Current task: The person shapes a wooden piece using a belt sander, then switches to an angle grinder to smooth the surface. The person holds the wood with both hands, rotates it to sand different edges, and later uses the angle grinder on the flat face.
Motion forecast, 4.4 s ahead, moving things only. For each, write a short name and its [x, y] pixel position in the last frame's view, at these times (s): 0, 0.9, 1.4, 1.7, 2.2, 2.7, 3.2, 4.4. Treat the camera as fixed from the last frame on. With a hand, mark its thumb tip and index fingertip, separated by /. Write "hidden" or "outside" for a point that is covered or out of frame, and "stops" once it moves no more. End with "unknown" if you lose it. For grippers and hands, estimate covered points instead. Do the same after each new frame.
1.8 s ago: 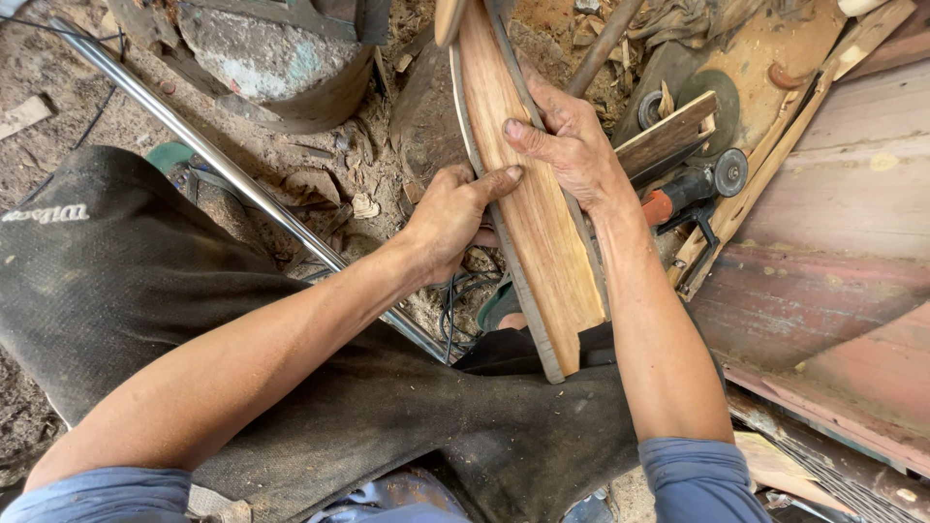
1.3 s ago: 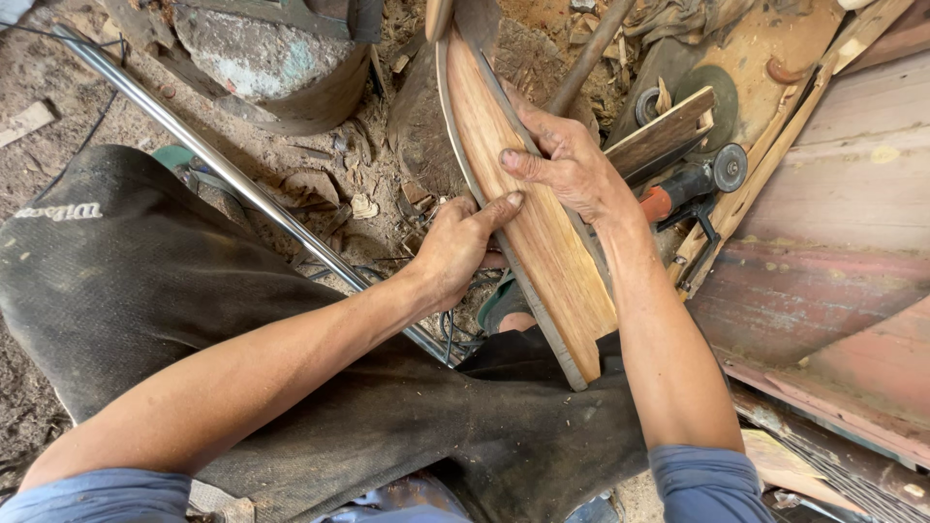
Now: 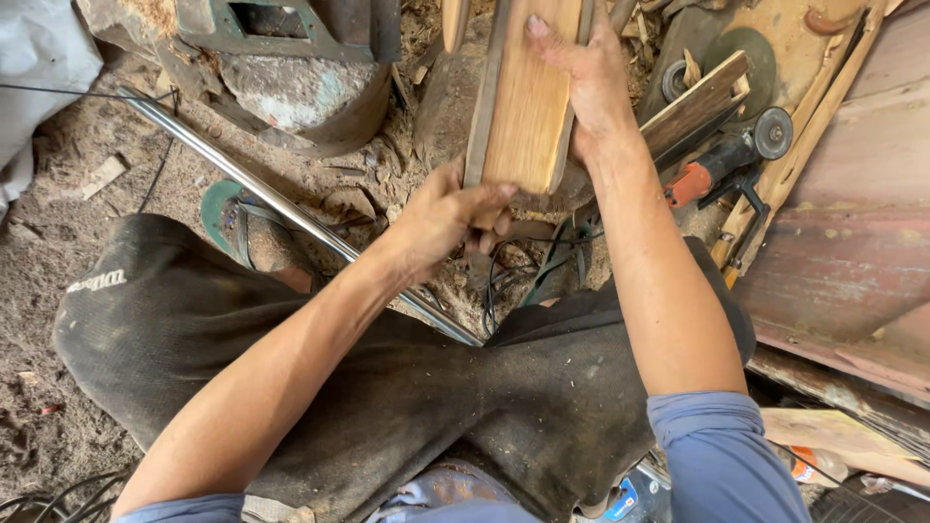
curved wooden knife sheath: [532, 80] [524, 15] [521, 13] [514, 29] [505, 55] [511, 40] [519, 27] [527, 14]
left hand: [514, 188]/[507, 195] [511, 88]/[524, 124] [509, 80]/[513, 124] [504, 105]/[512, 144] [492, 149]/[496, 190] [502, 124]/[509, 169] [510, 89]/[515, 138] [531, 68]/[521, 119]
right hand: [532, 31]/outside outside outside outside [504, 19]/outside outside outside outside

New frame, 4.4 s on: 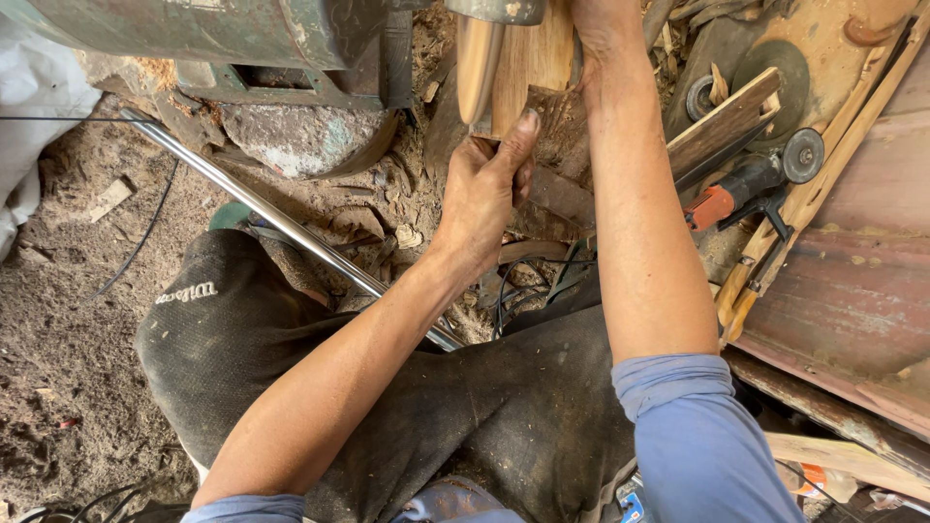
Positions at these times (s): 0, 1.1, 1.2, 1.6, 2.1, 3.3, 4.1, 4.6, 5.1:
curved wooden knife sheath: [533, 55] [523, 82] [530, 90] [540, 75] [539, 63] [517, 93] [540, 80] [546, 57] [527, 80]
left hand: [534, 122]/[525, 172] [515, 175]/[509, 222] [515, 190]/[516, 225] [524, 157]/[526, 198] [523, 132]/[522, 170] [501, 207]/[498, 239] [522, 163]/[525, 200] [525, 123]/[526, 165] [512, 161]/[514, 203]
right hand: outside [526, 28]/outside [530, 39]/outside [550, 7]/outside outside [504, 53]/outside [554, 3]/outside outside [533, 10]/outside

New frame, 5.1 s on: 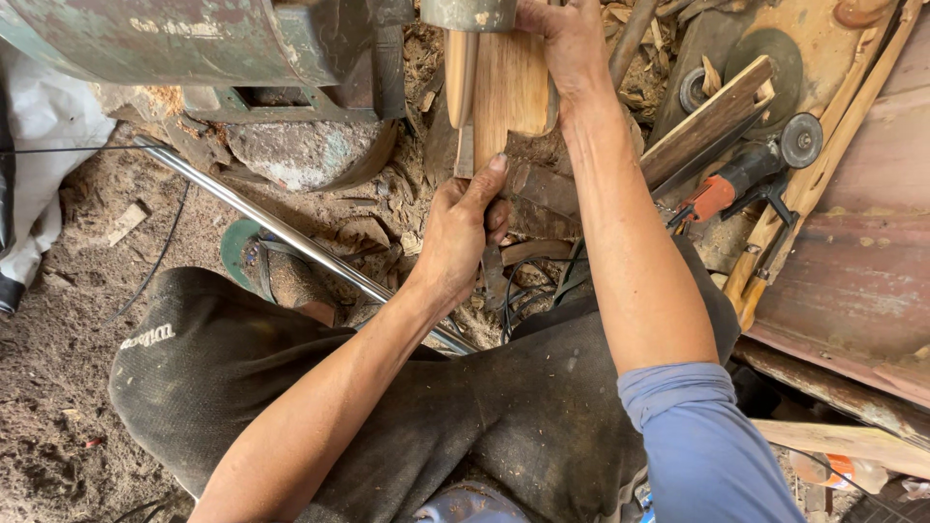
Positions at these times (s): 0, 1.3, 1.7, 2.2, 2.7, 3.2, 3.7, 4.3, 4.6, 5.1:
curved wooden knife sheath: [510, 80] [491, 125] [540, 154] [555, 136] [545, 109] [521, 75] [513, 91] [507, 111] [503, 124] [497, 150]
left hand: [500, 158]/[504, 200] [480, 261]/[478, 307] [495, 293]/[479, 273] [549, 290]/[563, 249] [529, 195]/[531, 229] [497, 154]/[500, 184] [494, 176]/[496, 209] [485, 222]/[490, 253] [483, 242]/[484, 270] [479, 283]/[486, 308]
right hand: [512, 14]/outside [479, 124]/[519, 58] [570, 122]/[553, 61] [559, 96]/[549, 94] [544, 36]/[532, 33] [538, 2]/outside [518, 19]/[515, 14] [499, 57]/[524, 11] [484, 86]/[536, 25] [479, 127]/[511, 59]

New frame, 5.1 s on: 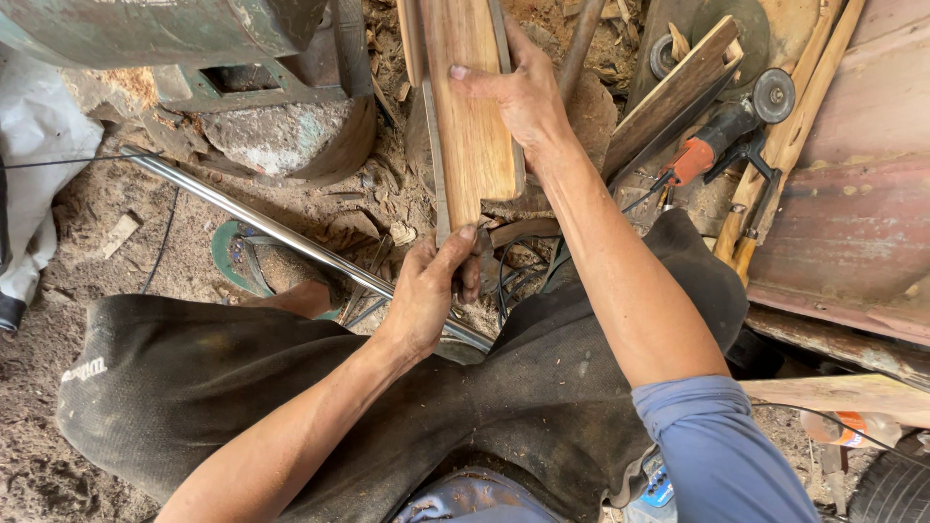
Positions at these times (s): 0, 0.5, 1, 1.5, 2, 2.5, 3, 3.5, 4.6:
curved wooden knife sheath: [471, 99] [531, 95] [512, 42] [504, 13] [490, 27] [486, 49] [483, 70] [475, 88] [470, 118]
left hand: [466, 231]/[477, 258] [519, 222]/[537, 197] [507, 119]/[506, 154] [499, 75]/[503, 116] [488, 105]/[489, 142] [483, 132]/[485, 169] [480, 168]/[481, 207] [476, 200]/[475, 240] [491, 275]/[484, 311]
right hand: [451, 79]/[477, 12] [518, 63]/[509, 80] outside unknown

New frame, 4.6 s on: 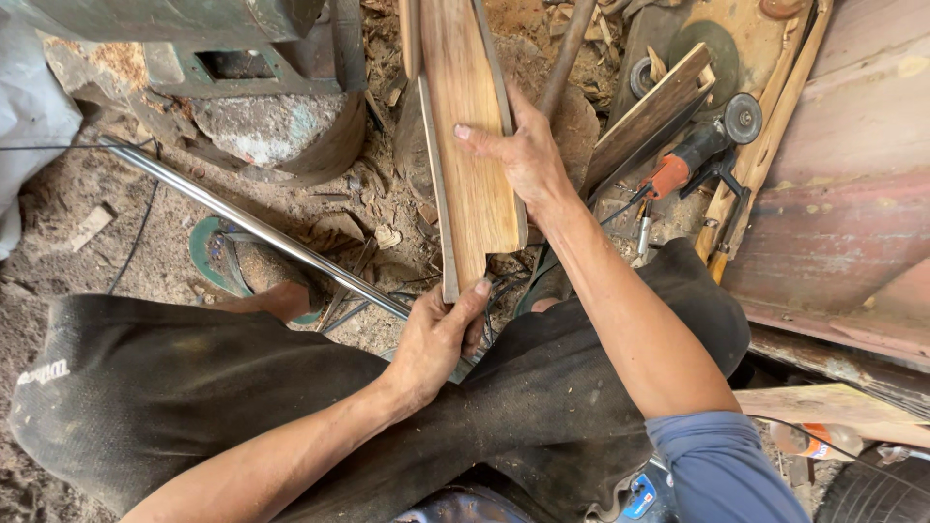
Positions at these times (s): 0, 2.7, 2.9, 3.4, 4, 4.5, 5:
curved wooden knife sheath: [469, 123] [505, 38] [503, 56] [517, 18] [497, 40] [499, 59] [493, 75]
left hand: [483, 280]/[474, 316] [497, 113]/[503, 157] [500, 140]/[496, 193] [506, 86]/[512, 129] [492, 107]/[493, 156] [491, 143]/[488, 188] [487, 173]/[491, 217]

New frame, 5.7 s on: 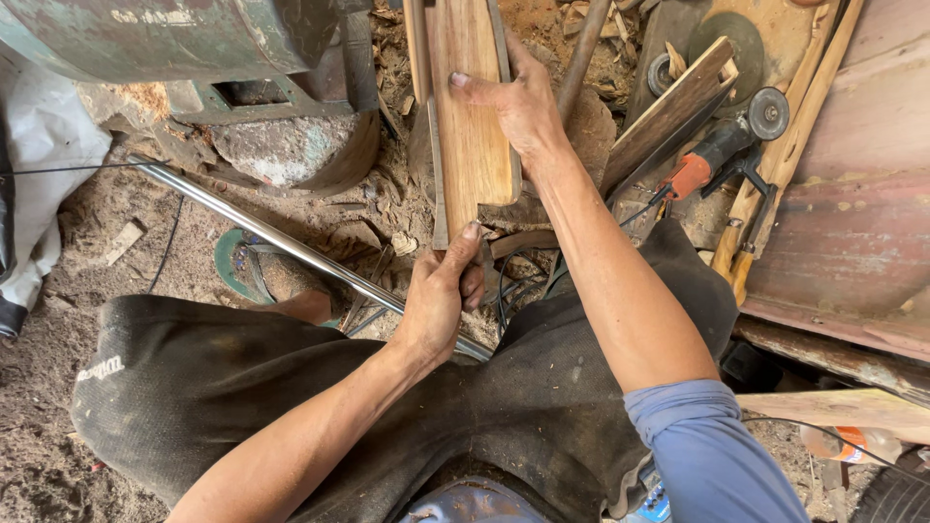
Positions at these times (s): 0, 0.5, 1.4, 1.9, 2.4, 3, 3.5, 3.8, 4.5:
curved wooden knife sheath: [471, 99] [475, 110] [582, 112] [571, 135] [627, 150] [617, 166] [513, 86] [533, 114] [608, 121]
left hand: [472, 226]/[474, 272] [470, 254]/[450, 223] [501, 260]/[495, 224] [513, 279]/[538, 254] [547, 323]/[557, 266] [541, 248]/[586, 218] [508, 192]/[516, 184] [512, 188]/[544, 207] [498, 236]/[474, 214]
right hand: [455, 87]/[492, 25] [462, 112]/[487, 43] [590, 129]/[620, 43] [596, 159]/[611, 84] [638, 139]/[653, 75] [623, 105]/[589, 111] [508, 63]/[518, 2] [570, 68]/[575, 38] [675, 47]/[665, 3]

